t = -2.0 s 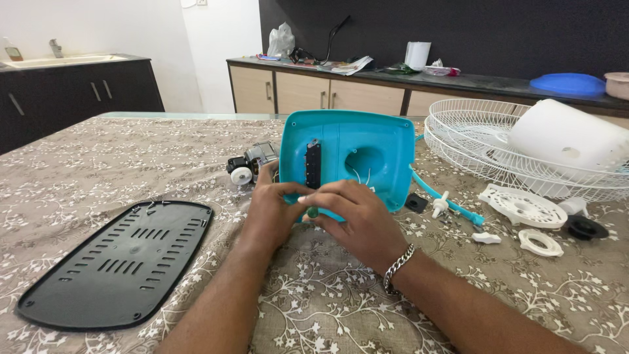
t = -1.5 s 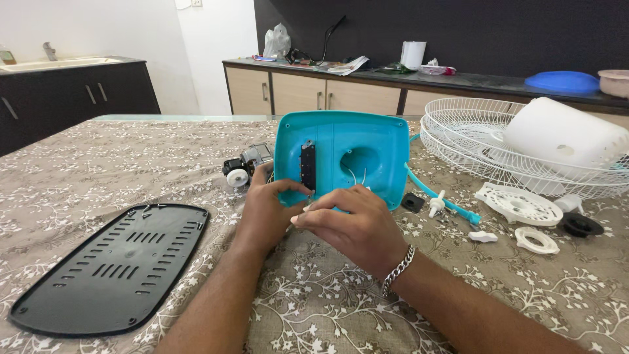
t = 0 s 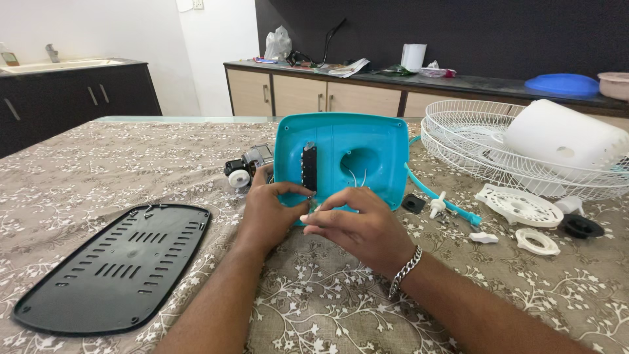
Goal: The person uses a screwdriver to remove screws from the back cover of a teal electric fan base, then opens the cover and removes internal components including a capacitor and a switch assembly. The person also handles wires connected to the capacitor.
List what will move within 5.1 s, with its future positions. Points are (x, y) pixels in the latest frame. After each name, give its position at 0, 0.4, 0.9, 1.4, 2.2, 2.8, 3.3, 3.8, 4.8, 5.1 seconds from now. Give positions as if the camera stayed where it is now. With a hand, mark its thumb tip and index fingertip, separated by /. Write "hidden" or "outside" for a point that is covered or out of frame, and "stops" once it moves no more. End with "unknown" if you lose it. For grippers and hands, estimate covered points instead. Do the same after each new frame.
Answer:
green-handled screwdriver: (314, 209) (315, 208) (317, 206) hidden hidden (317, 211) hidden hidden (333, 196) (325, 209)
left hand: (308, 206)/(307, 190) (308, 208)/(305, 189) (307, 207)/(305, 189) (307, 207)/(305, 190) (308, 208)/(305, 192) (308, 206)/(306, 191) (310, 208)/(307, 191) (307, 208)/(307, 190) (313, 203)/(306, 189) (281, 175)/(275, 169)
right hand: (311, 237)/(308, 222) (322, 227)/(310, 211) (318, 231)/(307, 220) (320, 223)/(308, 202) (321, 226)/(307, 214) (314, 233)/(302, 222) (317, 231)/(304, 221) (321, 236)/(303, 222) (330, 207)/(325, 185) (319, 219)/(310, 198)

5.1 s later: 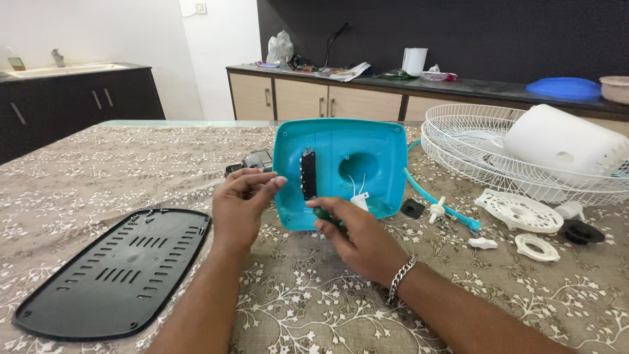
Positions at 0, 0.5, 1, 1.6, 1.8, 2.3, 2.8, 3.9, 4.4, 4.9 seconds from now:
green-handled screwdriver: (325, 215) (321, 227) (326, 218) (351, 206) (345, 211) (342, 213) (350, 208) (377, 188) stops
black switch assembly: (309, 174) (309, 174) (309, 174) (309, 174) (307, 176) (305, 172) (301, 170) (329, 184) stops
left hand: (282, 181)/(277, 175) (190, 226)/(182, 226) (189, 210)/(180, 222) (321, 189)/(288, 162) (327, 189)/(288, 173) (317, 184)/(294, 182) (313, 183)/(292, 176) (323, 201)/(305, 158) (315, 198)/(292, 156) (311, 199)/(294, 161)
right hand: (319, 226)/(311, 204) (312, 236)/(303, 217) (316, 228)/(307, 208) (336, 205)/(341, 202) (331, 212)/(337, 208) (326, 216)/(337, 219) (335, 208)/(337, 195) (357, 180)/(350, 184) (359, 183)/(352, 187) (360, 184)/(352, 193)

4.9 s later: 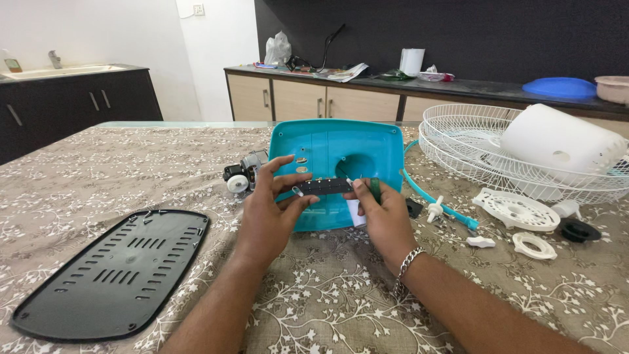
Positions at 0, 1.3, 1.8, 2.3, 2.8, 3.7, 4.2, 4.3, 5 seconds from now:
green-handled screwdriver: (374, 189) (462, 179) (492, 246) (493, 219) (375, 201) (358, 187) (368, 180) (368, 180) (368, 191)
black switch assembly: (324, 187) (427, 184) (458, 250) (474, 267) stops
white capacitor with wires: (356, 212) (356, 212) (356, 212) (356, 212) (357, 213) (363, 213) (365, 213) (366, 214) (364, 223)
left hand: (308, 197)/(291, 159) (284, 146)/(245, 142) (273, 167)/(280, 170) (269, 170)/(267, 176) (269, 173)/(262, 175) (312, 176)/(307, 157) (343, 192)/(334, 177) (344, 191)/(335, 176) (333, 176)/(319, 173)
right hand: (357, 182)/(349, 192) (426, 198)/(429, 183) (450, 264)/(460, 241) (455, 239)/(477, 222) (342, 220)/(368, 196) (354, 195)/(362, 191) (355, 176)/(356, 179) (357, 180)/(357, 184) (349, 191)/(349, 195)

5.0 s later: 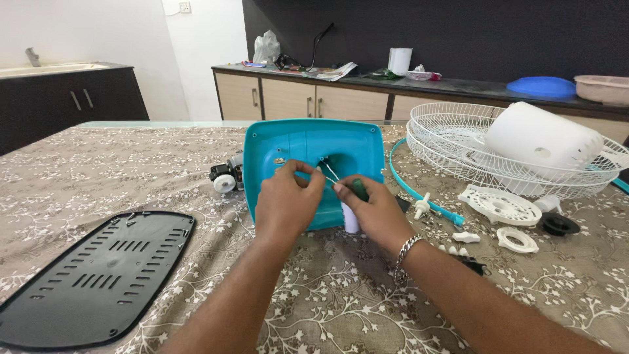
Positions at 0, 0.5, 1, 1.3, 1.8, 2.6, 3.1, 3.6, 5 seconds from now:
green-handled screwdriver: (356, 188) (393, 169) (407, 201) (420, 233) stops
white capacitor with wires: (351, 218) (330, 221) (342, 235) (331, 241) (351, 241) hidden hidden (366, 236) (377, 203)
left hand: (323, 174)/(309, 172) (309, 173)/(312, 184) (325, 183)/(328, 182) (313, 185)/(318, 181) (308, 194)/(312, 196) (314, 211)/(316, 194) (312, 212)/(312, 202) (297, 191)/(300, 189) (313, 190)/(326, 208)
right hand: (339, 189)/(339, 193) (376, 172)/(379, 174) (361, 198)/(364, 199) (318, 197)/(309, 200) (324, 199)/(320, 201) (327, 203)/(323, 202) (325, 208)/(325, 207) (349, 189)/(346, 191) (347, 207)/(350, 194)

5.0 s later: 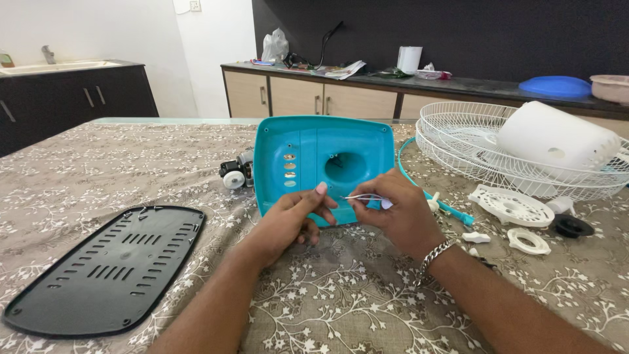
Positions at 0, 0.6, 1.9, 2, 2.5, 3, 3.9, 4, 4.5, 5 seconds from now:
white capacitor with wires: (385, 204) (373, 211) (369, 212) (380, 252) (376, 210) (384, 248) (376, 246) (371, 249) (367, 212) hidden
left hand: (320, 189)/(333, 208) (333, 207)/(336, 209) (333, 211)/(336, 214) (327, 209)/(330, 210) (323, 193)/(334, 221) (331, 206)/(330, 211) (329, 204)/(330, 206) (329, 204)/(328, 202) (316, 197)/(325, 222) (322, 207)/(328, 221)
right hand: (354, 207)/(357, 194) (347, 211)/(351, 210) (341, 216)/(349, 214) (342, 208)/(343, 221) (347, 217)/(346, 208) (345, 208)/(351, 221) (343, 203)/(342, 218) (340, 201)/(342, 216) (337, 217)/(339, 205) (338, 221)/(340, 209)

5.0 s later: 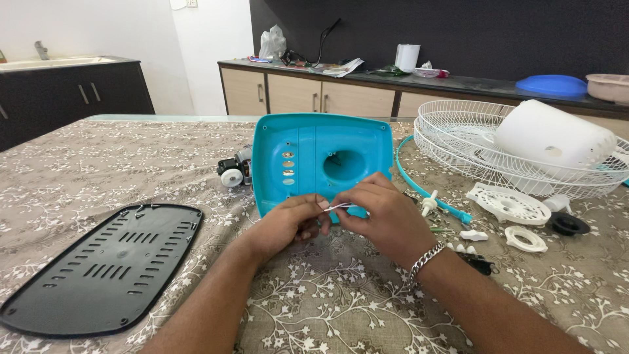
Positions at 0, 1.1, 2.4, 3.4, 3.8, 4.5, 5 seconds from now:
white capacitor with wires: hidden (368, 208) (380, 242) (373, 244) (369, 204) (374, 238) (355, 240)
left hand: (321, 203)/(327, 218) (329, 205)/(333, 215) (332, 202)/(327, 199) (331, 198)/(327, 200) (322, 192)/(332, 211) (322, 192)/(325, 195) (338, 199)/(339, 200)
right hand: (338, 218)/(340, 205) (341, 209)/(341, 211) (350, 201)/(354, 213) (345, 199)/(345, 211) (337, 204)/(337, 204) (350, 187)/(351, 208) (348, 190)/(339, 194)

